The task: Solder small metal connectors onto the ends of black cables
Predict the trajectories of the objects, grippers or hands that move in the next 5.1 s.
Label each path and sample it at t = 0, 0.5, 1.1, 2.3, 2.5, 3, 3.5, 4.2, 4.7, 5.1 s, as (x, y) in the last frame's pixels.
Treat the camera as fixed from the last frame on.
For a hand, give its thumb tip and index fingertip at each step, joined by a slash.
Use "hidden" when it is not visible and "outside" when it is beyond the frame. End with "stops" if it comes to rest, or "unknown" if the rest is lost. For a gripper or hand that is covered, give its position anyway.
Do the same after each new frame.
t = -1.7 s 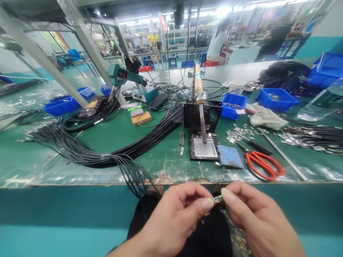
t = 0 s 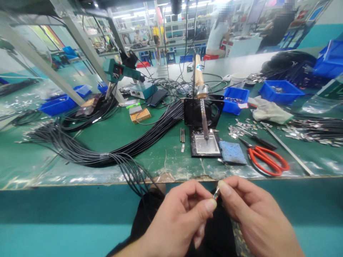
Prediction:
black cable with metal connector: (216, 196) (215, 190) (208, 165) (206, 151) (206, 149) (206, 146) (206, 145) (206, 144) (206, 153) (207, 168)
left hand: (217, 198)/(211, 206) (216, 189)/(211, 202) (208, 163)/(207, 172) (207, 148)/(203, 154) (206, 145)/(202, 152) (207, 142)/(202, 149) (207, 142)/(202, 148) (206, 142)/(202, 149) (207, 149)/(205, 156) (209, 165)/(206, 170)
right hand: (217, 186)/(217, 197) (220, 181)/(221, 198) (212, 162)/(212, 170) (209, 145)/(210, 156) (208, 143)/(209, 155) (209, 141)/(211, 154) (210, 142)/(210, 153) (210, 141)/(210, 152) (209, 151)/(207, 158) (217, 169)/(212, 167)

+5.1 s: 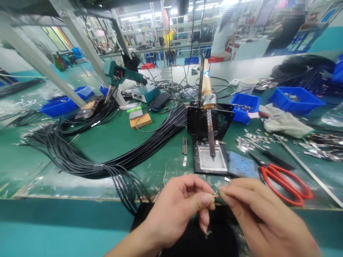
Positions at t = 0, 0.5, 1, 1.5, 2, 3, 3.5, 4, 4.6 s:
black cable with metal connector: (215, 195) (223, 214) (225, 220) (226, 221) (222, 212) (221, 209) (221, 211) (219, 208) (220, 208)
left hand: (219, 195)/(215, 198) (225, 212)/(223, 216) (229, 219)/(224, 225) (225, 218)/(223, 225) (227, 215)/(220, 214) (222, 208)/(221, 217) (225, 211)/(224, 220) (221, 207)/(221, 216) (222, 209)/(221, 215)
right hand: (228, 197)/(222, 194) (239, 220)/(224, 214) (272, 241)/(232, 227) (269, 226)/(242, 223) (229, 209)/(230, 228) (240, 213)/(224, 208) (246, 222)/(220, 212) (241, 215)/(221, 208) (224, 202)/(225, 221)

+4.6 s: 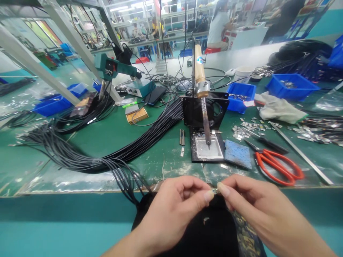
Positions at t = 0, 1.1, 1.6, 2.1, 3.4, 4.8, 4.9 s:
black cable with metal connector: (214, 191) (210, 185) (210, 168) (208, 158) (207, 152) stops
left hand: (216, 192)/(216, 198) (210, 183)/(212, 193) (213, 166)/(212, 177) (211, 156)/(209, 167) (209, 149)/(208, 160) stops
right hand: (218, 186)/(219, 203) (245, 202)/(237, 187) unknown

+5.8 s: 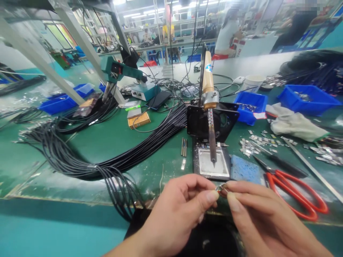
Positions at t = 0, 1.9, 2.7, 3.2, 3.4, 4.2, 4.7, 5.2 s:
black cable with metal connector: (218, 191) (192, 178) (214, 199) (216, 200) (216, 199) (224, 219) (175, 155) (179, 165)
black cable with metal connector: hidden hidden (238, 245) (239, 245) (240, 248) outside (259, 253) (257, 250)
right hand: (232, 201)/(232, 202) (294, 208)/(291, 202) (249, 234)/(253, 256) (248, 233)/outside (250, 233)/outside (267, 250)/(256, 254) (272, 244)/(262, 250) (268, 237)/(258, 246)

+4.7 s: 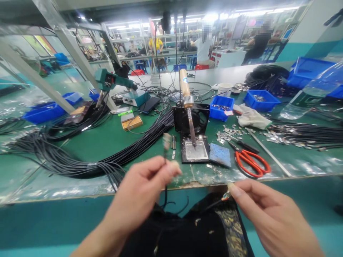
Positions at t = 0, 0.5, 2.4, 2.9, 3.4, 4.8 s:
black cable with metal connector: (166, 150) (170, 157) stops
black cable with metal connector: (223, 198) (221, 196) (193, 154) (195, 168) (190, 172) (189, 161)
blue sponge: (220, 154) (220, 154) (220, 154) (221, 156) (204, 172) (209, 155)
left hand: (179, 163)/(176, 179) (141, 126)/(136, 120) (196, 153)/(187, 158) (196, 166)/(190, 173) (190, 172)/(184, 180) (191, 159)/(187, 166)

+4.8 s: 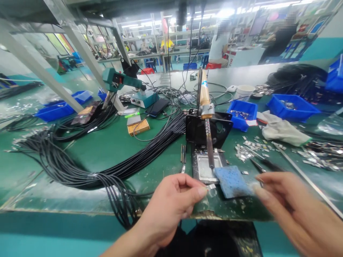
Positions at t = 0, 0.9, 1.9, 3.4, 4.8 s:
black cable with metal connector: (208, 188) (212, 182) (212, 184) (212, 172) (212, 171)
thin solder wire: hidden hidden (219, 188) (217, 177) (216, 175)
left hand: (211, 187)/(204, 193) (215, 181)/(206, 188) (216, 182)/(205, 188) (215, 170)/(205, 176) (216, 168)/(205, 175)

